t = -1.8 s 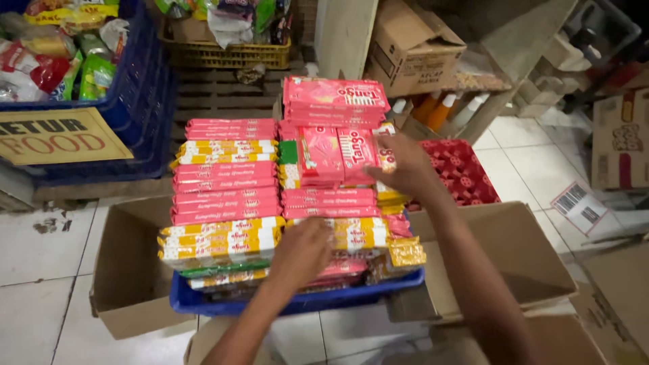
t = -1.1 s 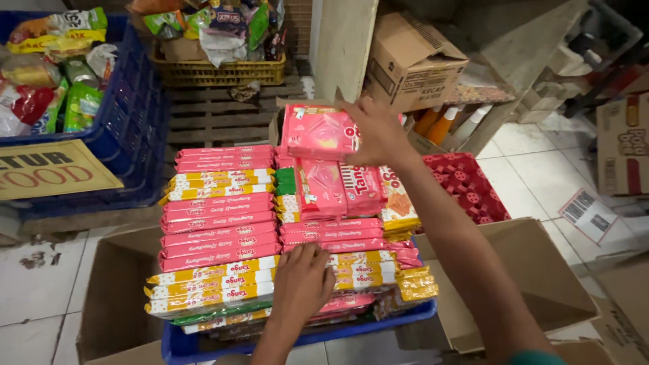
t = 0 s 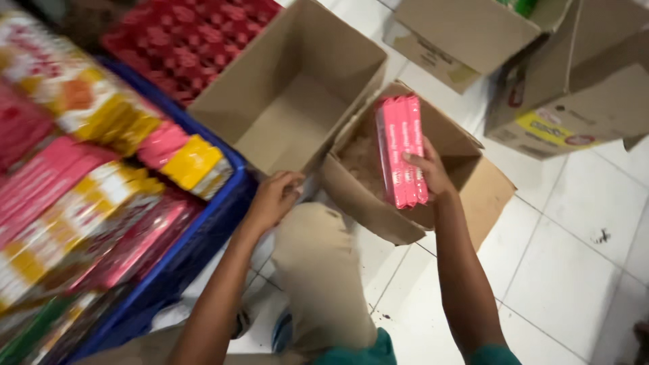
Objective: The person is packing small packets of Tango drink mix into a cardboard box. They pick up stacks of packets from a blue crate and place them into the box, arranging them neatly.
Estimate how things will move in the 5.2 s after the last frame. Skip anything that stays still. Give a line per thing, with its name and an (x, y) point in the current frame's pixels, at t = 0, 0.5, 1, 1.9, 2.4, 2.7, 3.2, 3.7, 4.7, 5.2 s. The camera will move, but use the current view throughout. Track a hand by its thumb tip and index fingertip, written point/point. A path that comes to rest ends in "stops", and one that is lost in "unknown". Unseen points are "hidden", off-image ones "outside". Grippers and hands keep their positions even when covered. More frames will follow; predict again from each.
stack of pink Tango packets: (402, 152) (382, 167) (349, 160) (343, 160) stops
stack of pink Tango packets: outside outside outside outside outside outside outside (60, 162) (390, 153) (370, 182)
left hand: (298, 193)/(305, 177) (344, 172)/(342, 161) (337, 186)/(343, 153) (329, 187)/(326, 162) outside outside (36, 138)/outside (70, 172)/(37, 165) (311, 180)/(323, 161) (306, 186)/(319, 170)
right hand: (402, 158)/(406, 137) (377, 161)/(381, 166) (341, 152)/(340, 170) (309, 149)/(303, 136) (254, 171)/(252, 163) (252, 169)/(253, 163) (293, 201)/(292, 195) (323, 225)/(323, 220) (388, 157)/(409, 146) (367, 181)/(378, 181)

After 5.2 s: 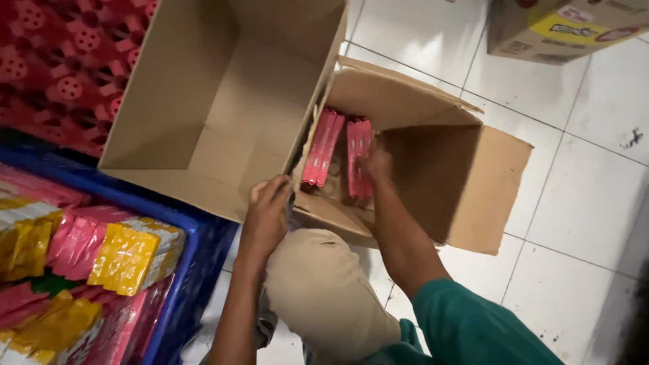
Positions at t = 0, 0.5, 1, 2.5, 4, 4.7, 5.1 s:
stack of pink Tango packets: (359, 158) (349, 168) stops
stack of pink Tango packets: outside outside outside outside (382, 155) (369, 212) (369, 212)
left hand: (282, 206)/(292, 183) (304, 217)/(297, 187) (111, 322)/(89, 306) outside (298, 203)/(302, 183) (234, 306)/(225, 290) outside
right hand: (355, 156)/(369, 151) (319, 126)/(322, 113) (199, 234)/(185, 225) (172, 258)/(158, 213) (371, 152)/(386, 144) (189, 267)/(164, 235) (191, 271)/(173, 258)

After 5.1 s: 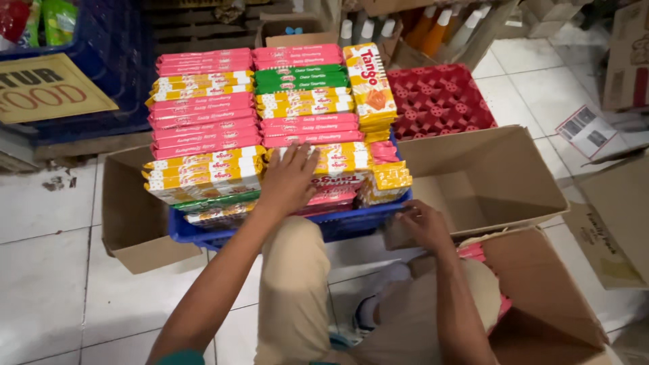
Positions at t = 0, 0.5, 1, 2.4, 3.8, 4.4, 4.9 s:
stack of yellow and white Tango packets: (322, 161) (324, 165) (460, 192) (509, 311) (515, 315) stops
stack of pink Tango packets: (310, 130) (310, 130) (310, 130) hidden (329, 135) (336, 128) (501, 190)
left hand: (313, 193)/(318, 153) (323, 186)/(329, 149) (461, 209)/(448, 164) (418, 256)/(423, 247) (328, 157)/(334, 117) (338, 154)/(339, 109) (498, 209)/(480, 160)
right hand: (402, 218)/(401, 205) (407, 221)/(406, 209) (469, 230)/(479, 191) (500, 296)/(513, 292) (415, 220)/(416, 206) (409, 220)/(412, 206) (465, 218)/(492, 191)

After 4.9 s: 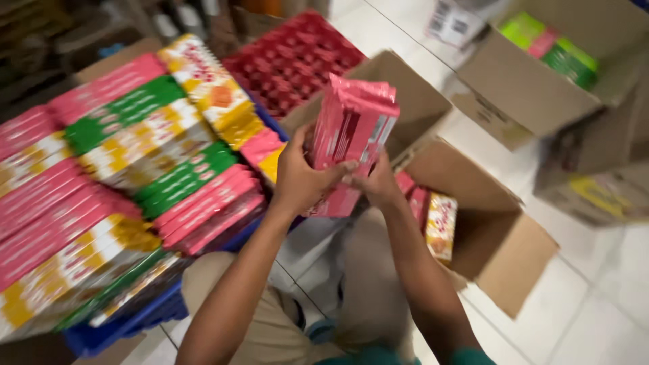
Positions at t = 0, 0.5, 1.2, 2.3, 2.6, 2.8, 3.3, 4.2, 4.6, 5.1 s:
stack of pink Tango packets: (350, 145) (454, 194) (449, 213) (448, 207) stops
stack of yellow and white Tango packets: (71, 274) (71, 274) (71, 274) (71, 274) (71, 274) (62, 288) (73, 294) (194, 233) (401, 178) (425, 190)
left hand: (353, 168)/(319, 123) (387, 228)/(390, 206) (391, 224)/(389, 203) (234, 242)/(227, 219) (136, 265)/(91, 239) (117, 288)/(71, 249) (124, 289)/(81, 254) (188, 202)/(174, 185) (378, 168)/(358, 153) (381, 181)/(384, 175)
right hand: (343, 181)/(355, 140) (446, 195)/(467, 185) (434, 212)/(469, 198) (296, 186)/(294, 168) (283, 209)/(278, 197) (288, 208)/(282, 196) (289, 204)/(286, 194) (293, 199)/(283, 178) (404, 199)/(404, 169) (414, 187)/(434, 194)

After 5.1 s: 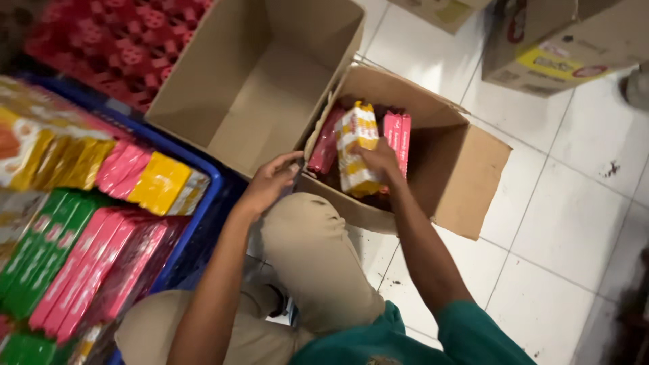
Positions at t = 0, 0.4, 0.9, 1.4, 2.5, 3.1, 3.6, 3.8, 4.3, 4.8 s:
stack of yellow and white Tango packets: (385, 130) (385, 130) (385, 130) (385, 130) (385, 130) (385, 130) (388, 151) (389, 157) (391, 157) (409, 154)
stack of pink Tango packets: (396, 144) (396, 144) (396, 144) (396, 144) (392, 150) (344, 127) stops
stack of yellow and white Tango packets: (358, 149) (354, 144) (352, 142) (354, 143) (338, 124) hidden hidden hidden hidden hidden
left hand: (299, 165)/(303, 152) (320, 166)/(326, 138) (312, 167)/(323, 133) stops
right hand: (346, 148)/(373, 144) (337, 155)/(370, 134) (343, 146)/(360, 126) (343, 147)/(355, 118) (368, 138)/(399, 112) (333, 125)/(368, 103) (378, 129)/(399, 119) (375, 154)/(390, 148) (379, 153)/(406, 152) (390, 141)/(395, 127)

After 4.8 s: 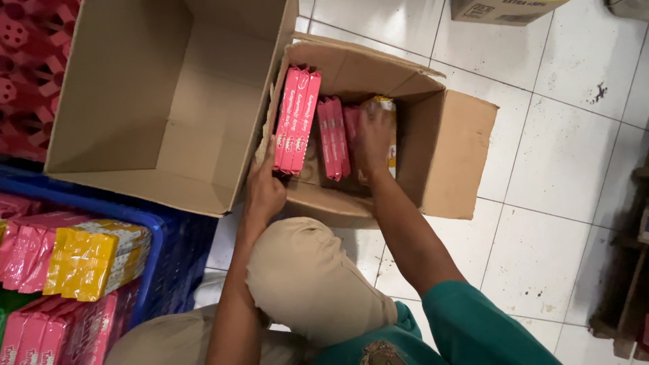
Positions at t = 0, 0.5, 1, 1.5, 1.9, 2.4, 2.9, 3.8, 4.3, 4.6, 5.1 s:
stack of pink Tango packets: (334, 138) (333, 131) (325, 130) stops
stack of yellow and white Tango packets: (383, 137) (383, 137) (383, 137) (383, 137) (383, 137) (378, 138) (363, 139) (382, 141) stops
left hand: (272, 180)/(275, 136) (274, 177)/(278, 131) (274, 180)/(278, 138) (276, 177)/(280, 132) (274, 175)/(279, 130) (278, 173)/(282, 129) (278, 173)/(282, 128) (277, 173)/(282, 130) (280, 171)/(285, 127) stops
right hand: (360, 126)/(362, 108) (314, 152)/(350, 135) (308, 143)/(337, 119) (312, 139)/(323, 126) (318, 157)/(323, 138) (363, 141)/(396, 106) (351, 145)/(357, 131) (354, 141)/(374, 133) (333, 146)/(370, 126) (336, 134)/(368, 123) (367, 125)/(380, 124)

